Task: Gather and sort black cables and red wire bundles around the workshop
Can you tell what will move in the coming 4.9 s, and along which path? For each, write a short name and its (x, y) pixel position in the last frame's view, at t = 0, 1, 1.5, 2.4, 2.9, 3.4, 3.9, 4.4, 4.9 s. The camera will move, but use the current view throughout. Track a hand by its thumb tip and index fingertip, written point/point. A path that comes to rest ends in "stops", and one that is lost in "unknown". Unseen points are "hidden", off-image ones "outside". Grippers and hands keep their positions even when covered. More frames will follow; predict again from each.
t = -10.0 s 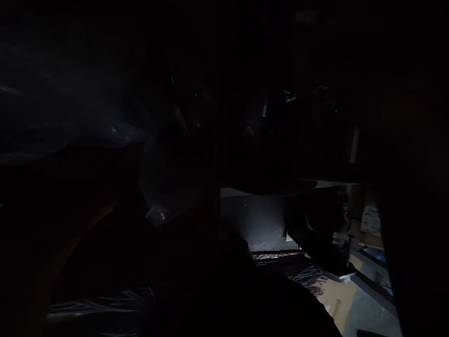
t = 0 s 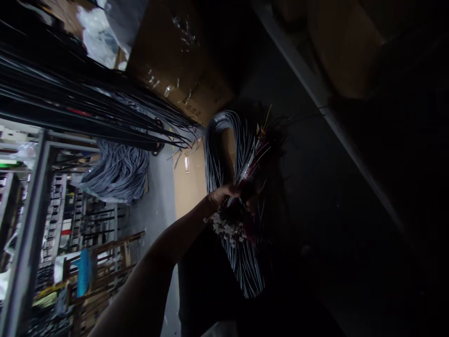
large bundle of black and red wires with white connectors: (242, 198) (215, 232) (162, 252) (139, 203) (104, 202) outside outside outside outside
left hand: (239, 195)/(256, 190) (234, 223)/(240, 216) (177, 226)/(184, 233) (131, 189)/(136, 194) unknown

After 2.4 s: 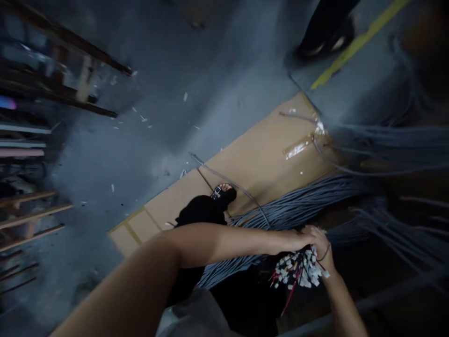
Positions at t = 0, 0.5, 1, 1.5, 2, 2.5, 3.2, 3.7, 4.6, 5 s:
large bundle of black and red wires with white connectors: (302, 262) (269, 191) hidden hidden hidden hidden hidden hidden hidden hidden
right hand: (304, 244)/(295, 237) (275, 211)/(276, 205) unknown

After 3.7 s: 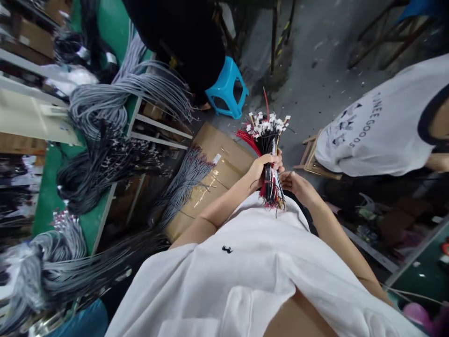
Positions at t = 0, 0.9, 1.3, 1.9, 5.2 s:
large bundle of black and red wires with white connectors: (269, 159) outside hidden hidden hidden
left hand: (279, 159)/(281, 153) outside unknown

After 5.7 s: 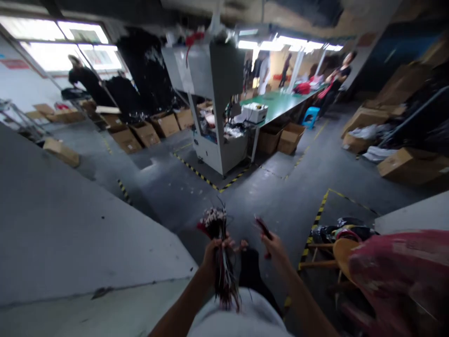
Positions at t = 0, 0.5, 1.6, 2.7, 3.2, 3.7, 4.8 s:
large bundle of black and red wires with white connectors: (221, 251) (183, 170) (133, 119) hidden hidden (202, 83) (219, 84)
small bunch of red, black and white wires: (265, 234) (201, 163) hidden (189, 96) (197, 95) (208, 101) (223, 97)
left hand: (221, 237)/(225, 234) (186, 167)/(189, 170) (135, 118)/(132, 117) unknown
right hand: (260, 232)/(260, 236) (201, 166)/(205, 169) unknown

